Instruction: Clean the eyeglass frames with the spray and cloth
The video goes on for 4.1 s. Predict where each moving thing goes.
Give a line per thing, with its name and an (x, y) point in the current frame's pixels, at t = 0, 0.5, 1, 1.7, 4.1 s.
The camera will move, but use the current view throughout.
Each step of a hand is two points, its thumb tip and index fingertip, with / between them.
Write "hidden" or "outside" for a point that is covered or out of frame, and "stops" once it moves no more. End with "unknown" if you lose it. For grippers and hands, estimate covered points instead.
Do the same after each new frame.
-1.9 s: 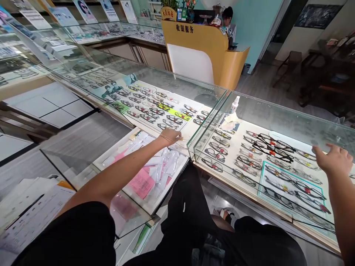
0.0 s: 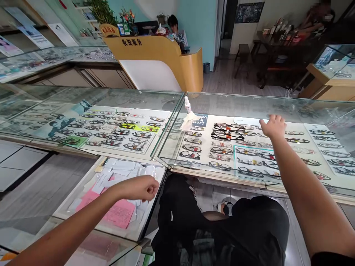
black eyeglasses with red tag: (229, 128) (229, 128) (230, 127) (220, 135) hidden
left hand: (149, 199)/(149, 198) (218, 136)/(214, 141) (227, 126)/(224, 124) (207, 134)/(206, 133) (164, 148)/(162, 147)

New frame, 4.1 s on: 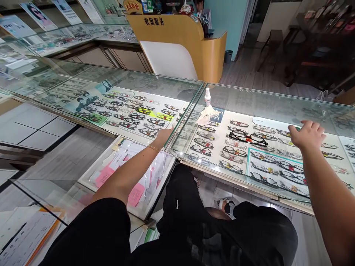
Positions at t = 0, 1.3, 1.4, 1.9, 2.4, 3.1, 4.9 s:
black eyeglasses with red tag: (248, 139) (251, 138) (251, 139) (206, 171) (153, 170) (169, 142) (169, 140)
left hand: (176, 139)/(174, 137) (244, 134)/(241, 133) (242, 135)/(241, 134) (192, 170)/(191, 169) (147, 170)/(148, 169) (167, 142)/(169, 142) (148, 134)/(149, 133)
right hand: (292, 125)/(303, 122) (286, 124)/(294, 122) (286, 124)/(294, 122) (288, 125)/(297, 122) (292, 124)/(302, 123) (296, 126)/(305, 122) (297, 125)/(307, 124)

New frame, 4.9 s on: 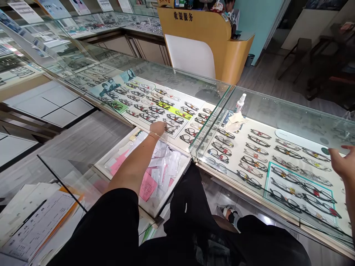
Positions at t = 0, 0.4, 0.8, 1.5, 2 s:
round dark eyeglasses with orange tag: (169, 129) (169, 129) (163, 145) (235, 184) (288, 170)
left hand: (166, 128)/(167, 127) (166, 130)/(165, 130) (158, 146)/(156, 146) (219, 183)/(216, 181) (277, 167)/(274, 165)
right hand: (335, 148)/(345, 147) (330, 147)/(343, 147) (330, 149)/(341, 144) (333, 148)/(334, 147) (329, 147)/(331, 146)

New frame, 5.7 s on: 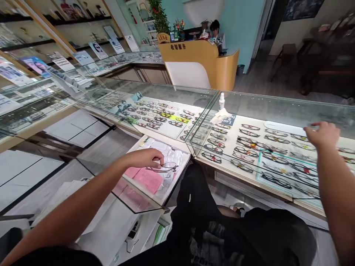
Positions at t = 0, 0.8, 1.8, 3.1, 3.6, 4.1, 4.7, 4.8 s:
thin metal-rimmed eyeglasses: (165, 168) (258, 133) hidden hidden hidden hidden hidden hidden
black eyeglasses with orange tag: (175, 123) hidden hidden (175, 123) (176, 124) (167, 143) (210, 139) (233, 129)
left hand: (160, 168)/(160, 167) (256, 130)/(255, 131) (235, 153)/(230, 154) (173, 125)/(174, 123) (173, 125)/(174, 125) (162, 143)/(164, 145) (201, 134)/(202, 135) (222, 125)/(221, 127)

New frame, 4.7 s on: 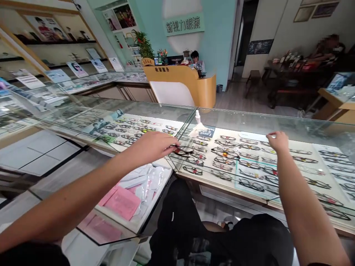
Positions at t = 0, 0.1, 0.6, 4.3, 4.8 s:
black eyeglasses with orange tag: (182, 152) (202, 142) (232, 134) (228, 136) (228, 136)
thin-rimmed eyeglasses with red tag: hidden hidden hidden (151, 164) (175, 166)
left hand: (175, 148)/(177, 149) (193, 139)/(194, 141) (227, 132)/(224, 132) (148, 165)/(146, 164) (167, 167)/(166, 165)

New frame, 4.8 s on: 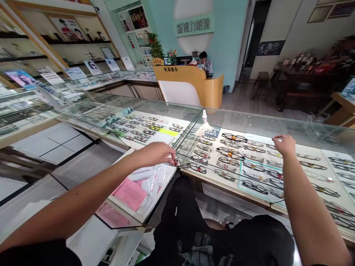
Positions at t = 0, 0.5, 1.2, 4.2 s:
thin-rimmed eyeglasses with red tag: (181, 163) (234, 126) (236, 130) (235, 130)
left hand: (174, 163)/(173, 162) (230, 126)/(230, 125) (234, 130)/(234, 128) (149, 170)/(145, 169)

